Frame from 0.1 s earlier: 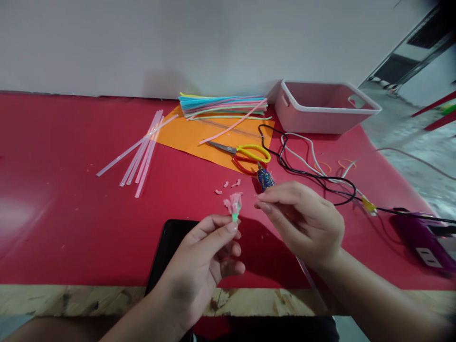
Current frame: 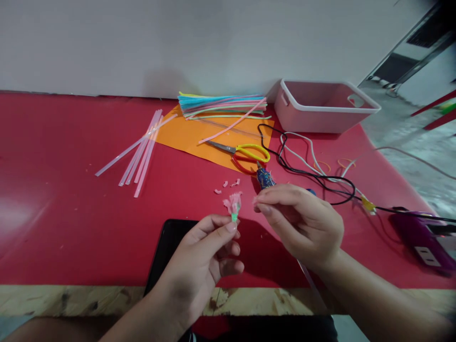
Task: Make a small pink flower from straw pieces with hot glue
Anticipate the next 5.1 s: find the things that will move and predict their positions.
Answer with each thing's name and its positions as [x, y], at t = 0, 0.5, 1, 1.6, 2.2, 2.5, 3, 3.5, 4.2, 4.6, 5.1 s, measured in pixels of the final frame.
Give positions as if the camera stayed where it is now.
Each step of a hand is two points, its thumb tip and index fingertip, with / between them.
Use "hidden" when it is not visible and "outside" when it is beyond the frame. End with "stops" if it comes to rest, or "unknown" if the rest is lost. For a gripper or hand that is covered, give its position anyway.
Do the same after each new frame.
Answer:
pink straw flower with green stem: [234, 206] [239, 209] [240, 212] [243, 215] [241, 214] [242, 215] [243, 215] [244, 216] [256, 233] stops
small pink straw petal piece: [255, 201] [246, 210] [246, 214] [248, 218] [247, 217] [247, 218] [248, 219] [249, 222] hidden hidden hidden
left hand: [238, 226]/[229, 227] [247, 230]/[233, 233] [248, 230]/[235, 237] [250, 233]/[236, 238] [247, 232]/[233, 237] [247, 234]/[233, 241] [247, 233]/[235, 239] [246, 237]/[235, 241] [247, 237]/[245, 242] [251, 240]/[246, 245] [255, 243]/[246, 249]
right hand: [262, 209]/[258, 204] [256, 215]/[250, 210] [255, 214]/[247, 210] [258, 220]/[253, 215] [253, 218]/[250, 217] [255, 218]/[253, 221] [254, 218]/[256, 223] [256, 221]/[257, 224] [285, 247]/[271, 212] [270, 244]/[268, 242] [267, 244]/[265, 234]

